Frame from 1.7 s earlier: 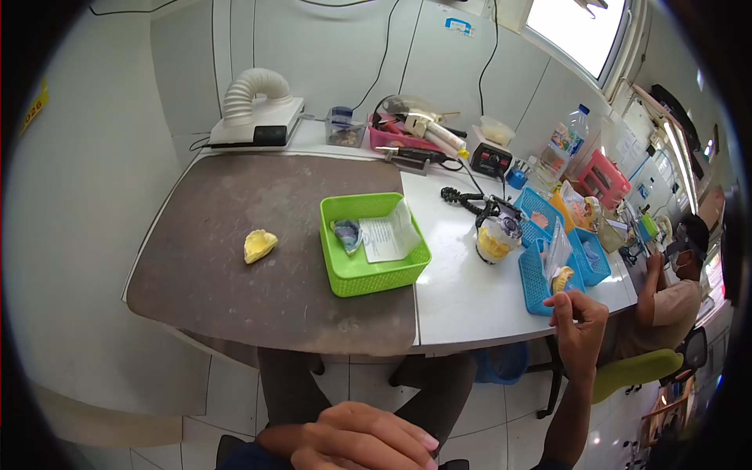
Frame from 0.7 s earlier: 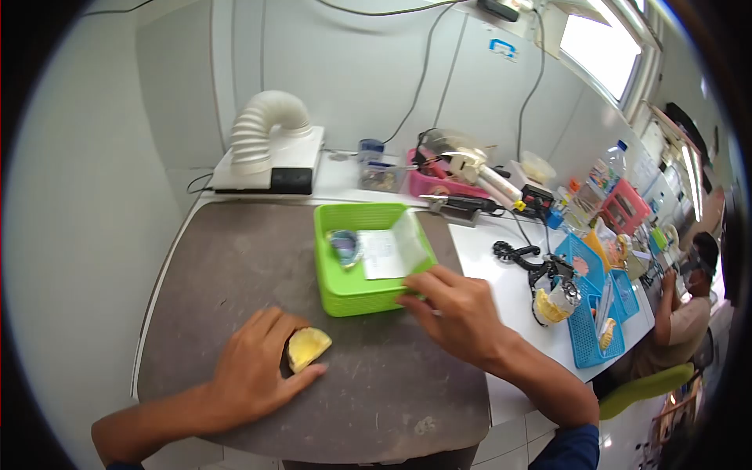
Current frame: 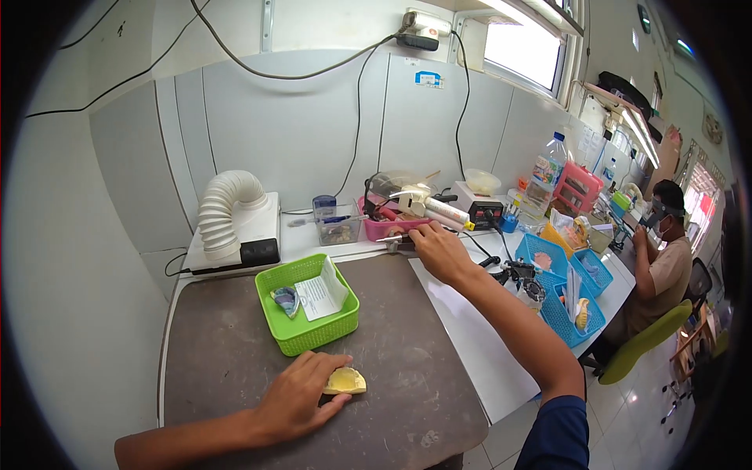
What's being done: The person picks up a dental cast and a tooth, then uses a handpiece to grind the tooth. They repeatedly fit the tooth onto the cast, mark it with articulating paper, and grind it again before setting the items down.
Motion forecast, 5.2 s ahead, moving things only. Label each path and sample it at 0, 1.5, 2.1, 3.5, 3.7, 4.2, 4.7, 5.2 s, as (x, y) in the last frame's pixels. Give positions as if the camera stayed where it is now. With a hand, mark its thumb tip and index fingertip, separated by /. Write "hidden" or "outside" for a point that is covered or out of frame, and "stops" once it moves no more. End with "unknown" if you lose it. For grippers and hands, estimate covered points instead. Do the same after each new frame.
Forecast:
green plastic basket: (307, 303) (256, 314) (235, 306) stops
black dental handpiece: (405, 240) (391, 330) (402, 332) stops
clear plastic box of burs: (338, 228) (338, 228) (335, 228) (356, 297) (356, 296) (360, 295) (358, 301) (347, 307)
blue mechanical pencil: (336, 219) (336, 219) (336, 219) (349, 286) (356, 270) (417, 268) (408, 278) (382, 291)
blue and white toothbrush: hidden hidden hidden hidden hidden (413, 226) (404, 243) (414, 255)
silver-white rod tool: hidden hidden hidden hidden hidden (408, 261) (399, 272) (406, 292)
left hand: (346, 400)/(347, 360) (247, 362)/(247, 336) (296, 399)/(307, 384) (311, 293)/(318, 263) (330, 287)/(319, 226) (341, 318)/(341, 240) (337, 331)/(340, 244) (329, 340)/(328, 258)
right hand: (421, 245)/(416, 237) (395, 341)/(394, 315) (353, 237)/(354, 226) (361, 292)/(353, 277) (368, 277)/(360, 262) (408, 251)/(421, 260) (399, 259)/(406, 274) (408, 264)/(425, 265)

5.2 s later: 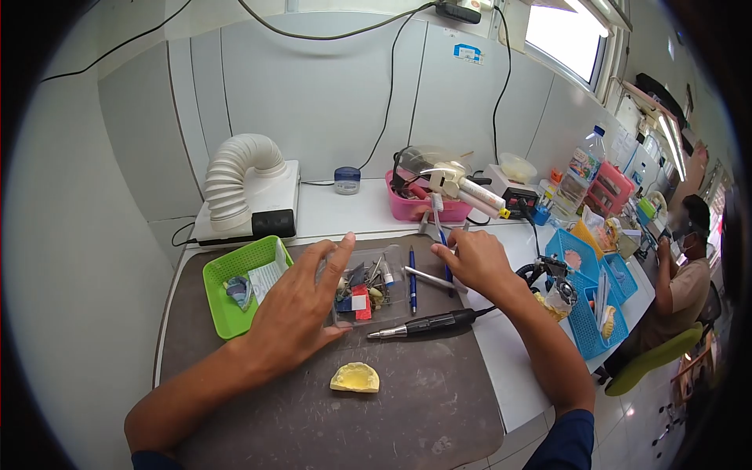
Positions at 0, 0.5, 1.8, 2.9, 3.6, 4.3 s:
clear plastic box of burs: (368, 294) (355, 309) hidden (362, 280) stops
silver-white rod tool: (431, 278) hidden hidden hidden (431, 295) (431, 295)
right hand: (436, 249)/(454, 251) (368, 295)/(359, 281) (362, 300)/(358, 290) (397, 324)/(400, 316) (364, 397)/(374, 364) (360, 383)/(367, 357)

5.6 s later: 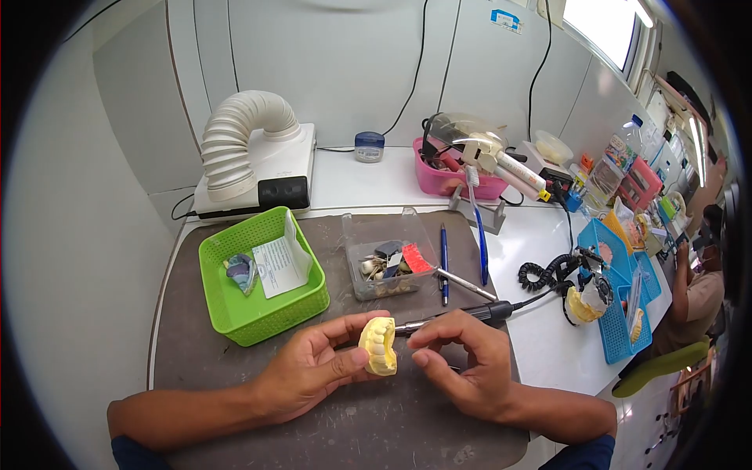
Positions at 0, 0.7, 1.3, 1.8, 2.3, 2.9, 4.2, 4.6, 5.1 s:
yellow dental cast: (378, 345) (376, 358) (375, 359) (378, 359) (380, 359) (383, 364) (380, 373) (381, 376) (382, 379)
small white tooth: hidden (392, 363) (392, 366) (395, 365) (395, 365) (394, 360) (369, 365) stops
left hand: (368, 352)/(384, 318) (388, 391)/(381, 335) (389, 392)/(378, 335) (390, 391)/(381, 334) (394, 390)/(383, 329) (387, 379)/(387, 330) (359, 366)/(363, 354) (363, 373)/(365, 367) (368, 377)/(360, 375)
right hand: (416, 356)/(415, 325) (405, 372)/(400, 355) (401, 370)/(396, 358) (403, 369)/(399, 358) (405, 367)/(400, 357) (415, 363)/(406, 356) (395, 386)/(388, 352) unknown

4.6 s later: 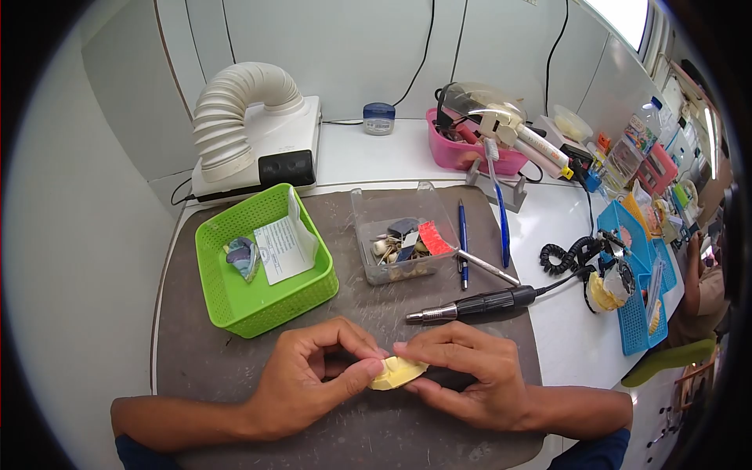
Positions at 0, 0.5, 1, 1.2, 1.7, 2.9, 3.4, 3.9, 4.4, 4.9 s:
yellow dental cast: (396, 372) (397, 376) (394, 376) (394, 376) (393, 376) (395, 374) (397, 376) (397, 374) (396, 374) (404, 385)
left hand: (376, 370)/(378, 362) (381, 374)/(373, 372) (378, 368)/(374, 369) (379, 369)/(375, 369) (377, 366)/(378, 365) (375, 366)/(376, 356) (379, 374)/(374, 369) (377, 373)/(379, 368) (378, 382)/(375, 373) (383, 410)/(381, 401)

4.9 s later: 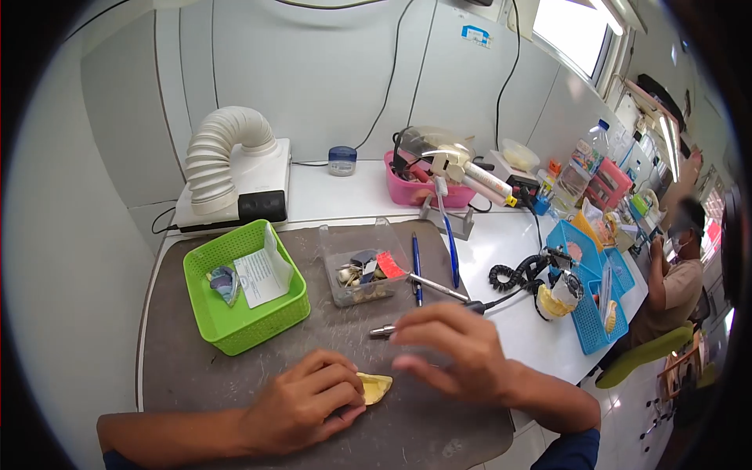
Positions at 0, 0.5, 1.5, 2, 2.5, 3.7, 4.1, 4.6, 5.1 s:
yellow dental cast: (372, 388) (370, 387) (363, 378) (368, 376) (368, 375) (362, 374) stops
dark articulating paper: hidden hidden (377, 307) (391, 352) (393, 384) hidden hidden (374, 372) (376, 367)
left hand: (357, 412)/(354, 402) (357, 409)/(351, 394) (355, 384)/(350, 373) (357, 376)/(354, 370) (361, 373)/(357, 370) stops
right hand: (396, 369)/(396, 346) (369, 260)/(370, 250) (399, 316)/(383, 307) (404, 353)/(392, 347) (403, 387)/(396, 377) (398, 399)/(391, 392) (398, 399)/(391, 391) (389, 376)/(379, 368) (388, 375)/(375, 368)

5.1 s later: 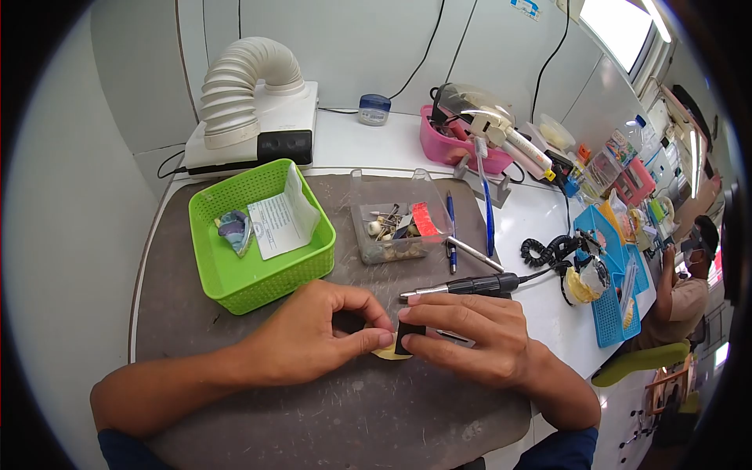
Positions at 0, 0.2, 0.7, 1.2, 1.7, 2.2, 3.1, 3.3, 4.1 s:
dark articulating paper: (410, 337) (409, 337) (407, 335) (410, 331) (407, 324) (411, 332) (408, 337) (407, 346) (393, 377)
left hand: (391, 338)/(386, 338) (392, 337)/(387, 337) (393, 338)/(385, 338) (392, 341)/(387, 333) (392, 336)/(387, 330) (391, 339)/(383, 334) (394, 340)/(389, 331) (388, 350)/(386, 338) (375, 376)/(378, 363)
right hand: (421, 347)/(411, 339) (420, 348)/(409, 340) (411, 342)/(405, 304) (401, 363)/(423, 323) (403, 356)/(423, 323) (412, 355)/(422, 314) (425, 336)/(406, 321) (424, 341)/(406, 329) (415, 380)/(399, 360)

